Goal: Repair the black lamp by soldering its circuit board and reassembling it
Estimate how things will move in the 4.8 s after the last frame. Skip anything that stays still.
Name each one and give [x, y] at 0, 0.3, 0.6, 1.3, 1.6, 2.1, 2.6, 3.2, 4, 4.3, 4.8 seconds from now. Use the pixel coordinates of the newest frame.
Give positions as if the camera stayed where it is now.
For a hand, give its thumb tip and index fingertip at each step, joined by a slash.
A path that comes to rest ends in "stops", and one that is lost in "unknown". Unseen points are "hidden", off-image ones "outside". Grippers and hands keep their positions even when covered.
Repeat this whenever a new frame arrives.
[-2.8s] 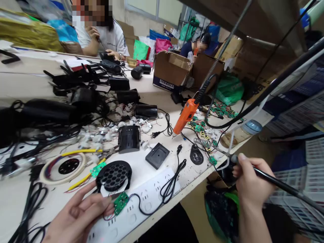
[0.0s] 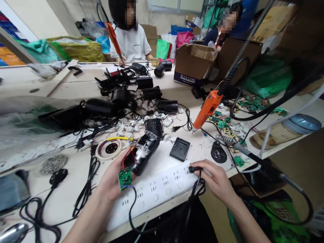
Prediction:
black lamp body: [143, 152] [148, 166] [144, 170] [142, 167] [140, 166] [139, 165] [145, 155] [135, 160] [130, 162] stops
small green circuit board: [125, 178] [127, 189] [127, 192] [126, 187] [125, 188] [118, 187] [129, 178] [136, 182] [139, 169] [132, 175] [135, 179]
black lamp power cord with plug: [195, 191] [188, 194] [187, 194] [185, 198] [181, 198] [178, 183] [182, 170] [178, 166] [182, 161] stops
left hand: [134, 149]/[140, 145] [137, 160]/[144, 157] [132, 164]/[141, 158] [132, 161]/[140, 156] [131, 162]/[138, 156] [130, 160]/[135, 157] [136, 154]/[139, 143] [124, 161]/[127, 148] [119, 163]/[122, 150] stops
right hand: [197, 169]/[192, 167] [194, 170]/[186, 170] [192, 170]/[185, 172] [192, 172]/[185, 171] [193, 172]/[189, 177] [198, 166]/[199, 173] [199, 158]/[202, 165] [155, 175]/[156, 173] [152, 171]/[145, 168] [149, 173]/[136, 174] [143, 175]/[141, 179]

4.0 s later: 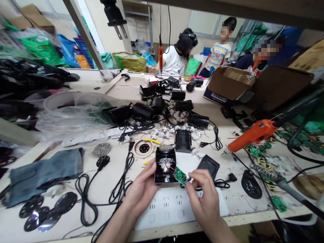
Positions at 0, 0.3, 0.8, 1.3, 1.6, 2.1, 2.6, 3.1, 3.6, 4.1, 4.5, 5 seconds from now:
small green circuit board: [180, 177] [175, 180] [172, 185] [171, 182] [168, 181] [171, 184] [166, 180] [166, 180] [164, 178] [167, 176] hidden hidden
left hand: [158, 164]/[159, 152] [160, 165]/[161, 153] [159, 165]/[160, 154] [166, 171]/[165, 157] [169, 174]/[165, 155] [171, 179]/[164, 157] [172, 178]/[161, 157] [174, 177]/[159, 157] [170, 173]/[158, 159] [173, 169]/[157, 157] [172, 171]/[159, 158] [173, 172]/[165, 159]
right hand: [192, 183]/[188, 178] [190, 184]/[181, 181] [180, 184]/[177, 187] [179, 181]/[176, 188] [176, 179]/[170, 181] [178, 190]/[168, 180] [186, 192]/[177, 193] [185, 181]/[179, 180] [184, 186]/[173, 174] [181, 176]/[175, 176] [181, 177]/[175, 175] [183, 179]/[174, 174]

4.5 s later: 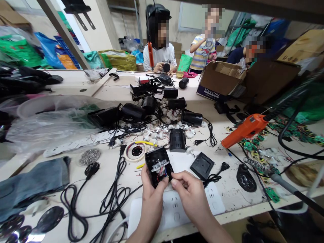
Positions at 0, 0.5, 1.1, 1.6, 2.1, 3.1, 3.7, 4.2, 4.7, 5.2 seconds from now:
black lamp body: [159, 167] [161, 165] [162, 164] [168, 173] [175, 180] [179, 187] [182, 191] [188, 193] [187, 189] [187, 181]
small green circuit board: hidden hidden hidden [167, 187] [173, 194] hidden hidden hidden hidden [184, 196]
left hand: [165, 174]/[152, 161] [166, 175]/[158, 162] [168, 174]/[157, 157] [177, 190]/[165, 161] [184, 204]/[178, 172] [183, 227]/[185, 187] [174, 227]/[178, 220] [189, 239]/[193, 225] [194, 233]/[194, 209] [197, 206]/[190, 177]
right hand: [175, 179]/[169, 177] [177, 181]/[168, 177] [176, 184]/[168, 176] [195, 180]/[189, 183] [192, 179]/[190, 180] [197, 197]/[197, 204] [204, 201]/[203, 205] [209, 201]/[206, 207] [207, 195]/[205, 202] [191, 183]/[200, 163]

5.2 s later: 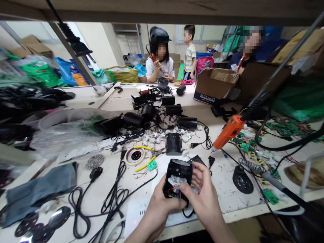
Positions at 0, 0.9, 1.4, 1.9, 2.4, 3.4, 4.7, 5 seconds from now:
black lamp body: [178, 180] [172, 174] [172, 174] [173, 177] [171, 176] [171, 178] stops
left hand: [184, 203]/[181, 177] [180, 192]/[174, 171] [176, 186]/[174, 169] [175, 183]/[165, 162] [174, 180]/[167, 167] [173, 184]/[167, 167] [173, 193]/[170, 171] [173, 199]/[173, 173]
right hand: [180, 182]/[191, 164] [172, 169]/[172, 166] [185, 168]/[181, 170] [185, 168]/[181, 173] [183, 169]/[180, 174] [182, 168]/[175, 171] [172, 182]/[162, 182] [171, 179]/[170, 187]

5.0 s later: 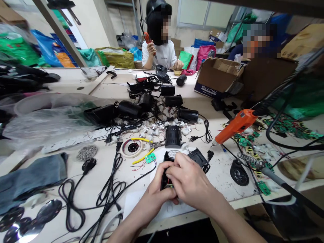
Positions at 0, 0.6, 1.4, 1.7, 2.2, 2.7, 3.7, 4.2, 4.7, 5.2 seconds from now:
black lamp body: [170, 171] [160, 164] [154, 165] [156, 165] [159, 173] [163, 172] [165, 171] [167, 171] [170, 172] [166, 162]
black curved lamp cover: [173, 136] [173, 136] [170, 137] [177, 136] [157, 163] [161, 168] [163, 167] [165, 168] [170, 169] [165, 160]
black lamp power cord with plug: [206, 167] [191, 183] [188, 188] stops
left hand: [175, 193]/[174, 167] [169, 169]/[157, 156] [159, 175]/[143, 150] [153, 166]/[149, 152] [149, 158]/[162, 153] [150, 157]/[166, 158] [152, 156]/[168, 156] [155, 157]/[172, 157] [167, 164]/[170, 162] [158, 160]/[173, 162]
right hand: [172, 173]/[170, 181] [187, 187]/[181, 179] [173, 150]/[167, 129] [180, 148]/[178, 125] [167, 179]/[164, 144] [166, 180]/[163, 149] [167, 180]/[165, 148] [169, 185]/[167, 151] [165, 181]/[165, 153] [191, 142]/[183, 147]

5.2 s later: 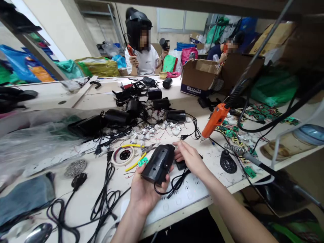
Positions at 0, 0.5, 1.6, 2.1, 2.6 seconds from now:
black lamp body: [158, 164] [167, 170] [165, 180] [169, 203] outside
black curved lamp cover: [155, 162] [167, 169] [165, 179] [169, 200] outside
black lamp power cord with plug: [178, 182] [178, 182] [208, 204] [204, 213] [211, 225]
left hand: [150, 163]/[165, 163] [167, 181]/[164, 156] [164, 181]/[157, 164] [167, 199]/[156, 179] [200, 238]/outside
right hand: [178, 140]/[172, 146] [174, 156]/[171, 149] [214, 172]/[207, 174] [206, 178]/[197, 182] [205, 180]/[199, 186]

